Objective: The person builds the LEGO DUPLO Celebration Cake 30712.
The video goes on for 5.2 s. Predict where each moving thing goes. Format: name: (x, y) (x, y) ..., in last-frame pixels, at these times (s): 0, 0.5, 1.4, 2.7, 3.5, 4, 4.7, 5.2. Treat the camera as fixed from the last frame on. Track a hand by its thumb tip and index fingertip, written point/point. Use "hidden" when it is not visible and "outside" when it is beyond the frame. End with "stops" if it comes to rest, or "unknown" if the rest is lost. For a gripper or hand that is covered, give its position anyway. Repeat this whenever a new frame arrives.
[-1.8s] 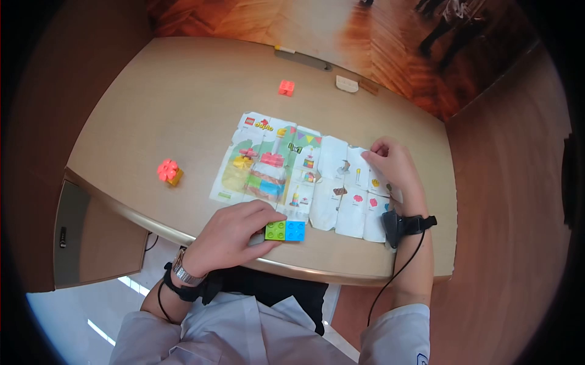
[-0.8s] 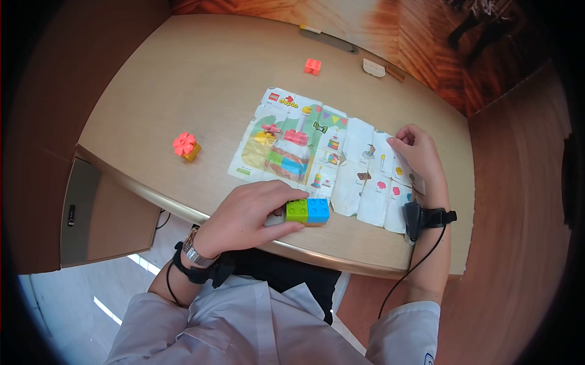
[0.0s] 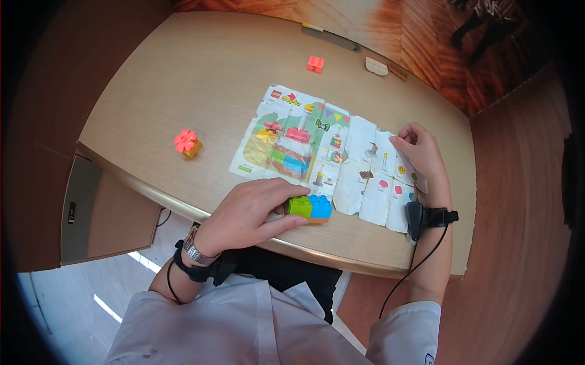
green and blue brick base: (309, 208) (308, 212) (307, 215) (287, 213) (287, 216) (287, 216) (287, 215) (287, 211)
tan flat brick: (399, 71) (399, 71) (400, 77) (299, 215) (306, 214) (306, 212) (304, 216) (292, 213)
white curved brick: (377, 66) (377, 66) (377, 66) (377, 66) (377, 66) (362, 67) (359, 189) (313, 213)
left hand: (299, 222)/(302, 191) (298, 226)/(304, 195) (294, 227)/(305, 199) (297, 224)/(310, 179) (292, 226)/(306, 191) (290, 226)/(304, 193) (294, 225)/(308, 187) (296, 225)/(307, 181)
right hand: (393, 139)/(402, 139) (394, 134)/(398, 135) (391, 79)/(397, 69) (308, 227)/(309, 203) (364, 90)/(386, 60) (355, 72)/(366, 59) (366, 199)/(343, 166) (315, 227)/(319, 194)

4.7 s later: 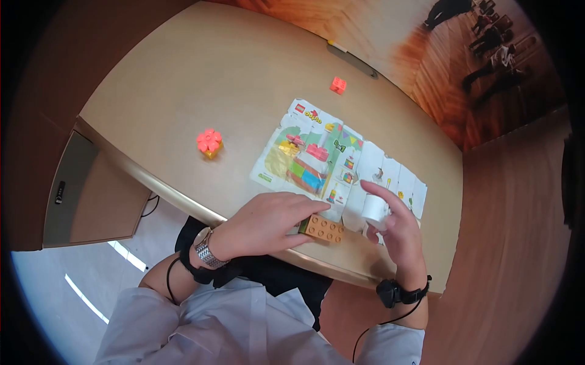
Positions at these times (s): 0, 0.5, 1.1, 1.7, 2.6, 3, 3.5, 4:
tan flat brick: (324, 230) (312, 225) hidden hidden hidden hidden hidden hidden
white curved brick: (376, 211) (335, 228) (322, 228) (324, 230) (323, 229) (323, 229) (318, 226) (318, 227)
coral square brick: (338, 86) (338, 86) (338, 86) (338, 86) (344, 71) (341, 209) (340, 222) (343, 226)
right hand: (380, 220)/(362, 188) (332, 241)/(341, 212) (322, 242)/(330, 215) (343, 87)/(351, 80) (337, 73)/(343, 62) (334, 219)/(339, 197) (333, 232)/(339, 210) (334, 236)/(344, 217)

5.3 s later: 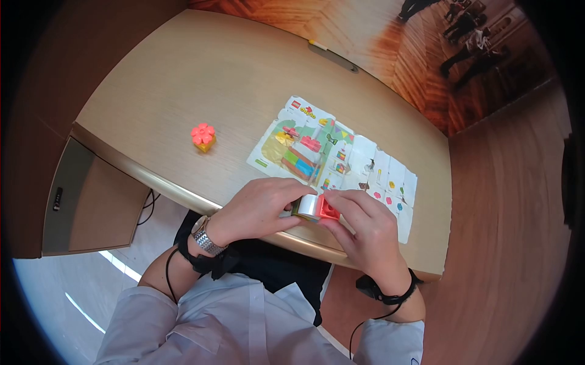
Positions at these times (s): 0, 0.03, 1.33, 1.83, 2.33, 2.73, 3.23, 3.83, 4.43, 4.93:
coral square brick: (328, 208) (329, 209) (350, 201) (353, 200) (332, 204) (328, 206) (332, 202) (328, 206) (328, 205) (324, 209)
right hand: (324, 218)/(331, 196) (324, 217)/(331, 196) (356, 197)/(342, 185) (334, 212)/(345, 183) (333, 217)/(332, 185) (333, 220)/(328, 189) (329, 214)/(335, 186) (323, 217)/(333, 191) (323, 216)/(329, 187) (333, 218)/(323, 189)

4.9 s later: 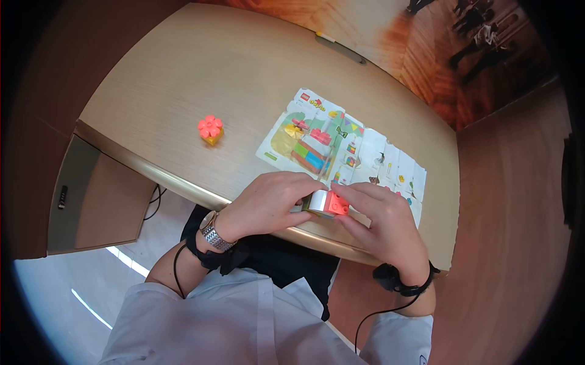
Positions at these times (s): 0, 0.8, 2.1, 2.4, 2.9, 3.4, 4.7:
toy candle with yellow flame: (325, 36) (325, 36) (357, 174) (352, 193) (354, 195) stops
left hand: (311, 214)/(322, 187) (306, 212)/(316, 188) (310, 211)/(324, 181) (309, 213)/(321, 182) (309, 213)/(322, 184) (310, 212)/(322, 182) (336, 148)/(330, 148)
right hand: (345, 214)/(336, 184) (340, 75)/(345, 65) (357, 183)/(356, 156) (353, 200)/(352, 179) (354, 201)/(352, 180) (363, 203)/(376, 169) (359, 203)/(361, 193)

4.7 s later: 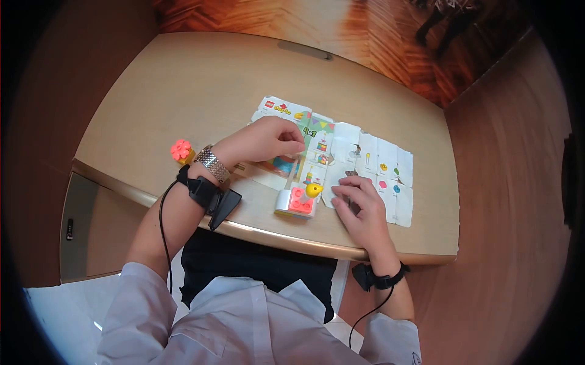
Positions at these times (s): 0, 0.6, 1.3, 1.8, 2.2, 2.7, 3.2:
black handheld remote: hidden hidden hidden hidden (333, 327) (377, 210) (303, 109)
left hand: (302, 149)/(299, 149) (297, 144)/(297, 143) (297, 146)/(297, 146) (298, 134)/(299, 132) (288, 100)/(290, 102) (286, 105)/(287, 107) (298, 132)/(300, 103)
right hand: (335, 200)/(337, 189) (366, 219)/(365, 212) (330, 304)/(334, 300) (316, 316)/(329, 303) (329, 340)/(335, 323) (378, 234)/(387, 200) (308, 115)/(302, 87)

